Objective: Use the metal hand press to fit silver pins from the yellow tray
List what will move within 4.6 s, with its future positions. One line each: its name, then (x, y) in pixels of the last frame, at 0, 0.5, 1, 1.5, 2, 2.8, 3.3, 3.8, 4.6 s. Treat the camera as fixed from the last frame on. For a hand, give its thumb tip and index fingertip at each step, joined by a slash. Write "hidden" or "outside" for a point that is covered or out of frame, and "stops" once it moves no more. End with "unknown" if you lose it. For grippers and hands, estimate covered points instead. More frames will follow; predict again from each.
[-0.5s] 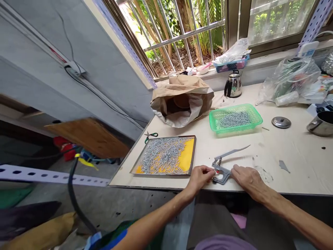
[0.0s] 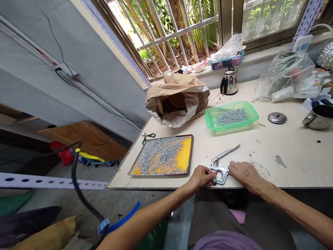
metal hand press: (223, 172) (223, 172) (224, 171) (233, 169) (224, 163) (220, 166) (219, 166) (221, 167) (223, 170)
silver pin: hidden hidden hidden hidden hidden hidden hidden (209, 168) (215, 175)
left hand: (217, 176)/(215, 179) (219, 179)/(214, 183) (221, 175)/(219, 169) (234, 177)/(233, 166) (234, 174)/(236, 166) (182, 164)/(184, 168) (174, 162)/(175, 165) (209, 168)/(208, 168) (215, 178)/(212, 179)
right hand: (233, 168)/(232, 173) (231, 176)/(225, 153) (232, 174)/(225, 156) (241, 174)/(236, 166) (239, 167)/(234, 154) (212, 165)/(212, 171) (223, 122)/(221, 118) (232, 168)/(232, 172) (236, 169)/(233, 174)

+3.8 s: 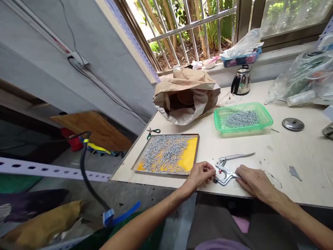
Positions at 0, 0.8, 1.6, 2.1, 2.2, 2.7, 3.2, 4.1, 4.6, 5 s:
metal hand press: (228, 173) (230, 176) (231, 178) (240, 175) (241, 174) (233, 167) (227, 169) (229, 171) stops
silver pin: (215, 172) (221, 180) (221, 184) hidden hidden hidden hidden hidden hidden hidden
left hand: (216, 172)/(214, 172) (220, 183)/(218, 184) (223, 185)/(217, 190) (239, 184)/(242, 164) (239, 182)/(239, 168) (240, 177)/(243, 169) (258, 197)/(257, 183) (180, 157)/(181, 162) (211, 174)/(212, 176) (217, 174)/(217, 178)
right hand: (240, 175)/(240, 178) (245, 176)/(240, 181) (242, 184)/(239, 162) (249, 186)/(244, 168) (249, 180)/(247, 172) (250, 177)/(249, 167) (231, 159)/(227, 160) (236, 165)/(234, 163) (243, 175)/(238, 179) (244, 175)/(239, 180)

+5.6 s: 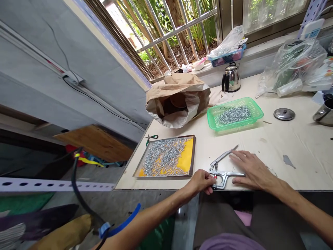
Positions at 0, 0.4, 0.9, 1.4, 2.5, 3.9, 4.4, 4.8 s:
metal hand press: (223, 173) (223, 173) (225, 172) (234, 166) (223, 167) stops
left hand: (219, 181)/(214, 185) (220, 180)/(213, 185) (222, 178)/(220, 169) (235, 169)/(234, 165) unknown
right hand: (232, 177)/(229, 159) (235, 178)/(227, 152) (235, 175)/(232, 163) (239, 164)/(240, 168) (214, 167)/(215, 173) (230, 172)/(227, 165) (233, 169)/(228, 166) (234, 168)/(230, 169)

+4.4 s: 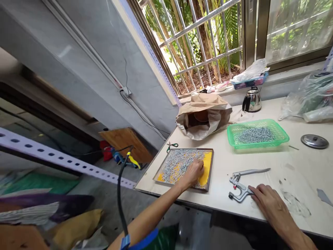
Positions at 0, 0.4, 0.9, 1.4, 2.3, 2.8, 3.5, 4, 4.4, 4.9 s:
metal hand press: (244, 187) (244, 190) (243, 192) (243, 196) (243, 197) (254, 196) (245, 186) (242, 189) (238, 186) (241, 187)
silver pin: hidden (209, 171) (235, 196) (234, 203) (234, 204) hidden hidden hidden hidden hidden
left hand: (200, 165)/(202, 168) (209, 172)/(210, 174) (239, 195)/(232, 201) (242, 204)/(231, 209) (237, 202)/(231, 202) (252, 205)/(254, 179) (259, 199)/(258, 186) (266, 206)/(272, 202) (270, 206)/(273, 199) (200, 160)/(201, 162)
right hand: (255, 193)/(249, 188) (256, 191)/(251, 193) (258, 193)/(250, 191) (252, 201)/(248, 183) (253, 200)/(252, 186) (264, 206)/(259, 188) (262, 194)/(258, 180) (239, 179)/(238, 181) (224, 166)/(221, 166) (248, 184)/(246, 178)

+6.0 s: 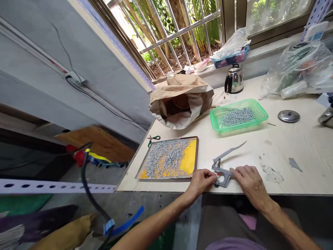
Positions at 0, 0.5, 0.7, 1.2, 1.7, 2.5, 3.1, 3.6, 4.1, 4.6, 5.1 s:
metal hand press: (225, 173) (225, 175) (225, 176) (224, 176) (233, 171) (228, 172) (225, 173) (221, 174) (221, 174) (227, 175) (228, 177)
silver pin: (217, 176) (217, 181) (217, 183) (216, 184) hidden hidden hidden hidden hidden hidden hidden
silver pin: hidden hidden hidden hidden hidden hidden hidden hidden (195, 162) (219, 180) (219, 181)
left hand: (218, 175)/(216, 178) (220, 183)/(217, 186) (222, 184)/(216, 187) (220, 182)/(215, 188) (236, 179)/(235, 162) (255, 185)/(250, 171) (246, 212)/(243, 206) (183, 156)/(184, 160) (196, 162)/(196, 165) (221, 178)/(218, 182) (222, 181)/(218, 184)
right hand: (238, 174)/(228, 170) (234, 176)/(231, 176) (234, 178)/(229, 160) (237, 178)/(231, 156) (242, 179)/(236, 162) (242, 151)/(240, 152) (216, 175)/(218, 180) (230, 125)/(230, 122) (228, 168)/(226, 167) (240, 174)/(240, 180) (242, 174)/(241, 182)

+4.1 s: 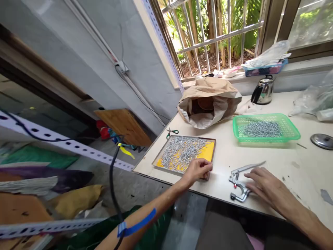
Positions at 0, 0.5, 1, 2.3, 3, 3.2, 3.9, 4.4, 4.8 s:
metal hand press: (242, 184) (246, 188) (247, 190) (246, 189) (258, 188) (261, 186) (246, 184) (244, 183) (248, 183)
silver pin: (212, 165) (233, 191) (234, 192) (234, 195) hidden hidden hidden hidden hidden
left hand: (214, 165)/(212, 168) (236, 189)/(233, 192) (236, 193)/(232, 195) (236, 195)/(231, 198) (260, 198)/(263, 179) (260, 194)/(260, 183) (277, 213)/(276, 198) (285, 223)/(281, 197) (219, 161)/(221, 163)
right hand: (248, 181)/(245, 179) (259, 191)/(258, 197) (261, 192)/(258, 200) (259, 197)/(252, 170) (264, 197)/(256, 172) (268, 193)/(265, 184) (270, 167)/(271, 169) (231, 181)/(233, 186) (261, 126)/(256, 123)

